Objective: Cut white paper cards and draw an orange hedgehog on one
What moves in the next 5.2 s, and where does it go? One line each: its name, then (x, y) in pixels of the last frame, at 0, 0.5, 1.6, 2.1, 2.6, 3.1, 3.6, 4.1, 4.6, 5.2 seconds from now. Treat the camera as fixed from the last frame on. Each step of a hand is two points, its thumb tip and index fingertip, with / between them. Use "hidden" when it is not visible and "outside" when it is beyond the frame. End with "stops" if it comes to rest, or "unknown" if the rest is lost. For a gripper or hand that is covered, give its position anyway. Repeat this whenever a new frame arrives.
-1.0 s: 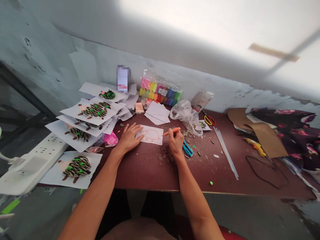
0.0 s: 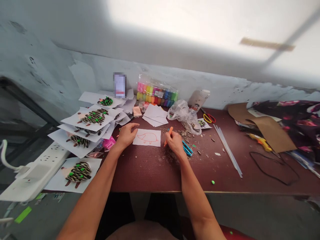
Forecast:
white card with orange hedgehog drawing: (147, 137) (147, 137) (148, 130) (146, 136) (147, 137) stops
left hand: (136, 129)/(140, 126) (137, 131)/(137, 131) (139, 124)/(139, 124) (138, 126)/(140, 126) (136, 126)/(140, 126) (137, 122)/(138, 125) (133, 118)/(132, 126) (138, 119)/(137, 125) (139, 127)/(141, 127) (139, 128)/(142, 127)
right hand: (167, 133)/(167, 141) (166, 135)/(168, 141) (164, 138)/(168, 144) (168, 138)/(171, 143) (171, 137)/(173, 142) (169, 136)/(171, 143) (170, 137)/(173, 142) (170, 137)/(172, 143) (170, 137)/(172, 143) (159, 132)/(161, 135)

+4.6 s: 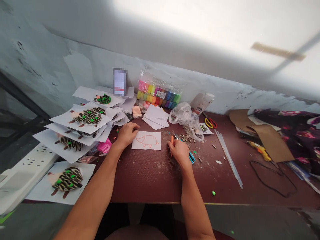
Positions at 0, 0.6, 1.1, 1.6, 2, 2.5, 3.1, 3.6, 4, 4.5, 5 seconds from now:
orange marker pen: (171, 143) (163, 141) (156, 133) (156, 135) (153, 137) (153, 135) (150, 136) stops
right hand: (170, 141)/(172, 147) (160, 137)/(161, 140) (154, 131)/(153, 136) (153, 132)/(151, 136) (150, 135)/(148, 137) (150, 133)/(148, 138) (146, 134)/(145, 138) stops

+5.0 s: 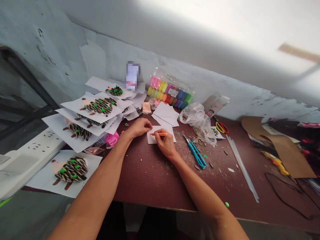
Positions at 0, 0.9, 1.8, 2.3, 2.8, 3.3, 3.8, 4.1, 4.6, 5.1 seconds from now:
orange marker pen: (159, 134) (159, 134) (158, 134) (159, 134) (158, 134) (163, 134) (165, 132) (166, 133) stops
right hand: (155, 132)/(152, 135) (155, 132)/(153, 136) (155, 132)/(152, 135) (155, 132)/(152, 135) (155, 132)/(152, 135) (160, 132)/(157, 134) (162, 129)/(158, 132) (163, 129)/(157, 136) (159, 133)/(155, 138) (161, 131)/(157, 136)

